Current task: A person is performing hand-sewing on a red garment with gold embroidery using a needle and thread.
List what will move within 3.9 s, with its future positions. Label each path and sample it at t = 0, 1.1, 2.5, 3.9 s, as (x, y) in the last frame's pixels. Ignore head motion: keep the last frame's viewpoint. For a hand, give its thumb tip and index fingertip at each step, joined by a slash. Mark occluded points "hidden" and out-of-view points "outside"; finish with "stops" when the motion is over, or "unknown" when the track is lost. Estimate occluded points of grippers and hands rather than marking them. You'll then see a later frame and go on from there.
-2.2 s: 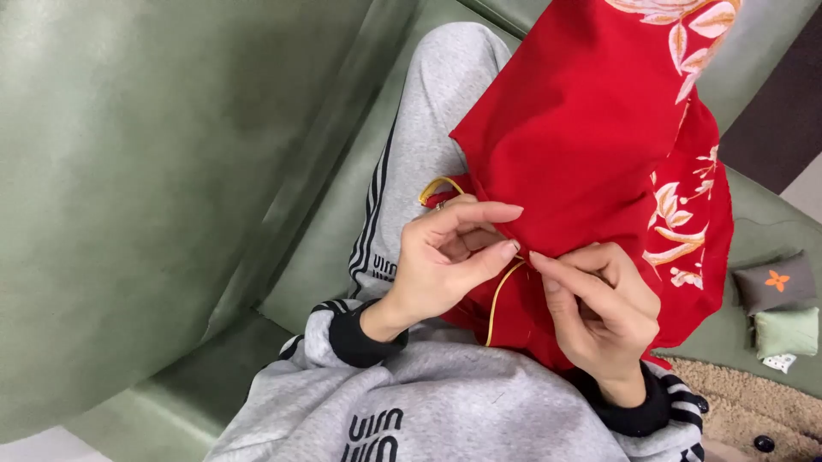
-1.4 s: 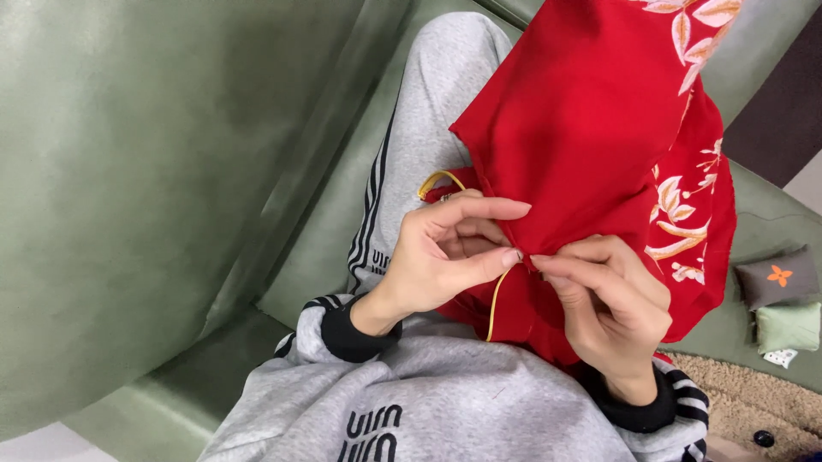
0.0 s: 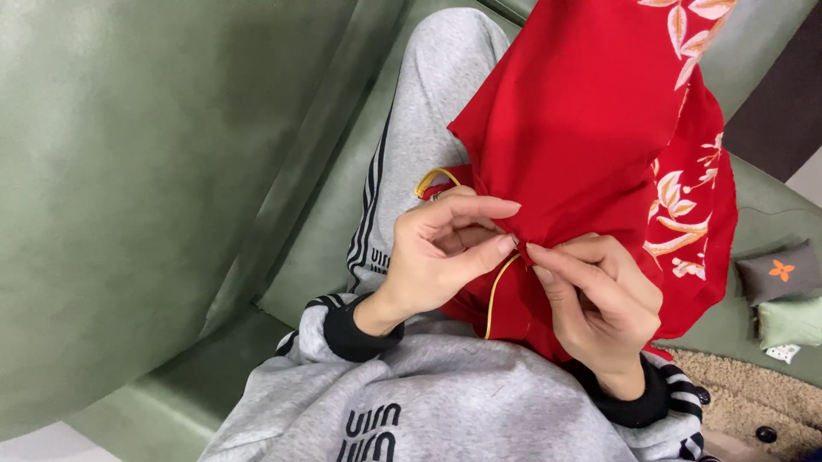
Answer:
red embroidered garment: (591, 167) (588, 164) (588, 162) (576, 130)
sewing needle with thread: (521, 250) (527, 251) (520, 249) (529, 213)
left hand: (511, 245)/(510, 202) (518, 251)/(514, 193) (511, 243)/(506, 187) (517, 221)/(539, 194)
right hand: (539, 259)/(535, 254) (540, 244)/(538, 250) (533, 244)/(531, 245) (535, 208)/(544, 206)

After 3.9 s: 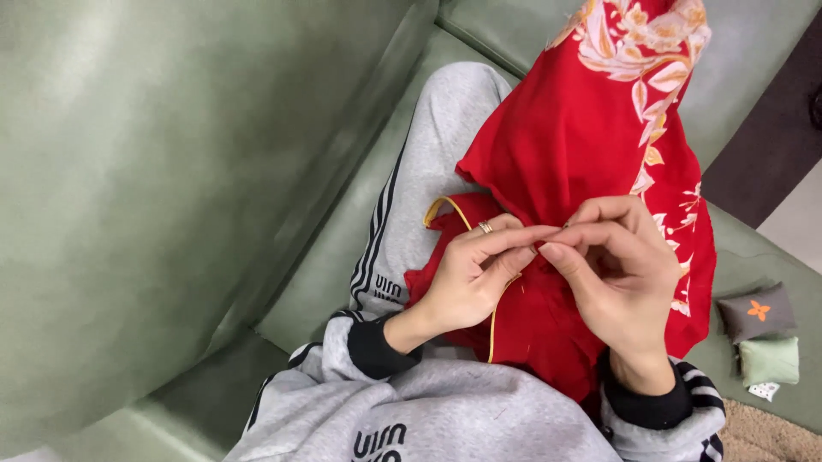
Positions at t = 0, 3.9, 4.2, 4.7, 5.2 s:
red embroidered garment: (584, 173) (691, 228) (583, 218) (577, 206) (586, 220)
left hand: (530, 251)/(551, 227) outside (399, 70)/(435, 78) (548, 326)/(570, 322) (538, 304)/(532, 251)
right hand: (546, 240)/(555, 238) outside (666, 401)/(669, 405) (665, 428)/(669, 445) (611, 372)/(614, 378)

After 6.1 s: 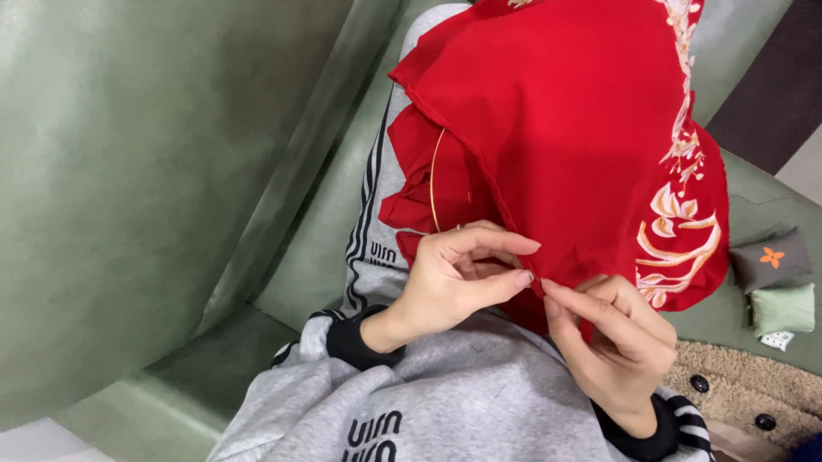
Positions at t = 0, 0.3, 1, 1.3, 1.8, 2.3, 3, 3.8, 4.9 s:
sewing needle with thread: (538, 282) (537, 283) (538, 284) (537, 286) (538, 286) (533, 275) (530, 284) (531, 280) (525, 269)
left hand: (527, 280)/(533, 249) (528, 283)/(531, 250) (529, 287)/(532, 252) (528, 288)/(531, 250) (529, 290)/(533, 250) (521, 264)/(521, 243) (521, 283)/(523, 244) (521, 280)/(519, 241) (514, 265)/(516, 231)
right hand: (550, 294)/(553, 281) (546, 294)/(552, 282) (549, 292)/(553, 283) (541, 296)/(550, 286) (543, 293)/(550, 286) (535, 289)/(545, 276) (551, 300)/(540, 286) (538, 295)/(541, 284) (541, 284)/(539, 267)

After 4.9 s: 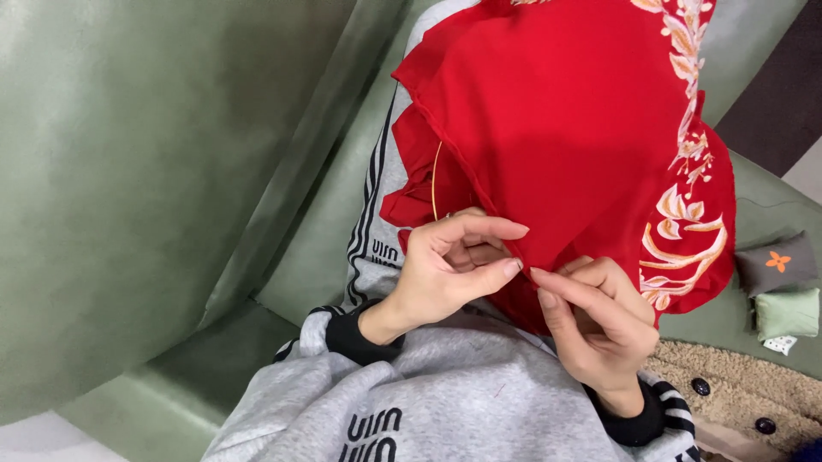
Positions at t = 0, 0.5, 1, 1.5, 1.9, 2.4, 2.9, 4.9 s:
red embroidered garment: (578, 163) (575, 161) (570, 160) (572, 159) (571, 158) (569, 158) (568, 158) (572, 142)
sewing needle with thread: (528, 271) (527, 269) (525, 273) (524, 271) (523, 257) (518, 253) (517, 256) (530, 226)
left hand: (517, 267)/(520, 232) (515, 269)/(520, 234) (516, 273)/(521, 231) (514, 272)/(519, 228) (515, 265)/(510, 203) (504, 249)/(501, 201) (507, 255)/(503, 209) (523, 240)/(526, 199)
right hand: (544, 287)/(542, 269) (539, 290)/(542, 269) (537, 286)/(538, 274) (539, 274)/(536, 271) (526, 258)/(529, 254) (539, 258)/(530, 256) (533, 262)/(526, 258) (536, 214)/(542, 217)

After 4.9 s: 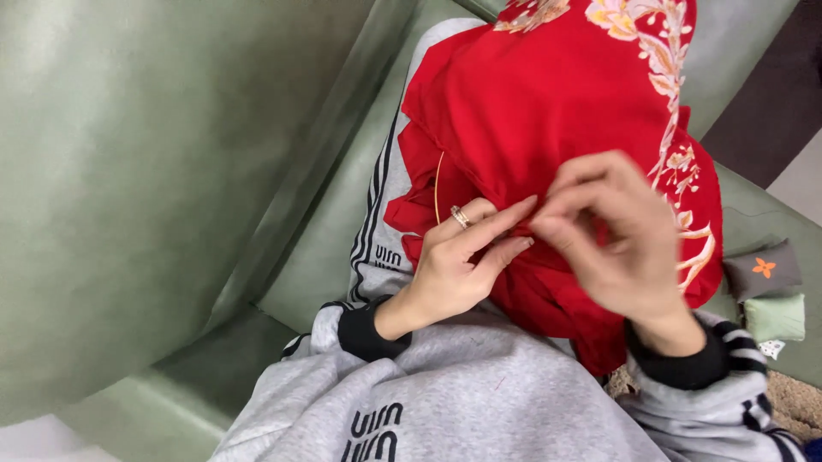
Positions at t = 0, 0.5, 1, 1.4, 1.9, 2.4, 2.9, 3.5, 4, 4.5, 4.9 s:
sewing needle with thread: (530, 225) hidden hidden hidden (500, 230) (501, 233) (503, 235) (505, 238) (507, 240) (504, 230) (502, 236)
left hand: (523, 239)/(526, 200) (525, 236)/(528, 204) (522, 238)/(521, 201) (483, 225)/(484, 186) (489, 232)/(488, 187) (495, 235)/(493, 196) (495, 237)/(493, 195) (498, 242)/(495, 195) (501, 245)/(499, 194) (488, 227)/(488, 195) (490, 231)/(489, 199)

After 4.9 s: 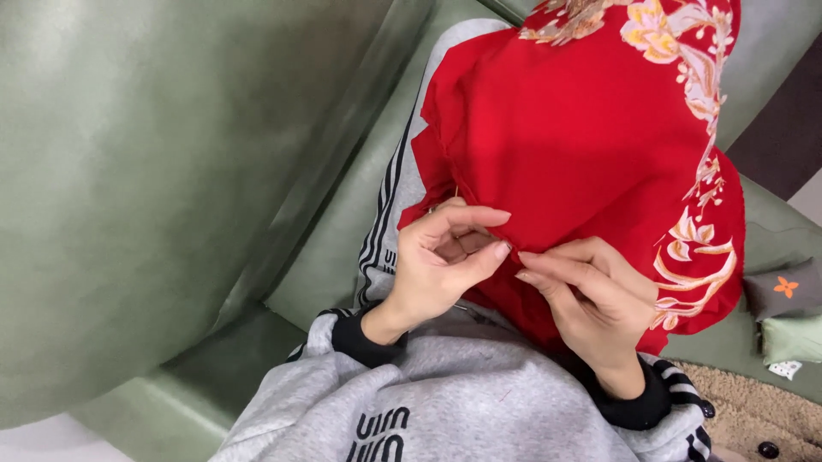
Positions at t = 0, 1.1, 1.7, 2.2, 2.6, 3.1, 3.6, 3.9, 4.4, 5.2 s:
right hand: (522, 264)/(530, 255) (516, 258)/(538, 251) (524, 251)/(527, 247) (527, 254)/(531, 254) (530, 254)/(531, 255) (521, 256)/(530, 255) (531, 253)/(532, 253) (538, 253)/(533, 251) (520, 257)/(530, 253) (532, 242)/(528, 250)

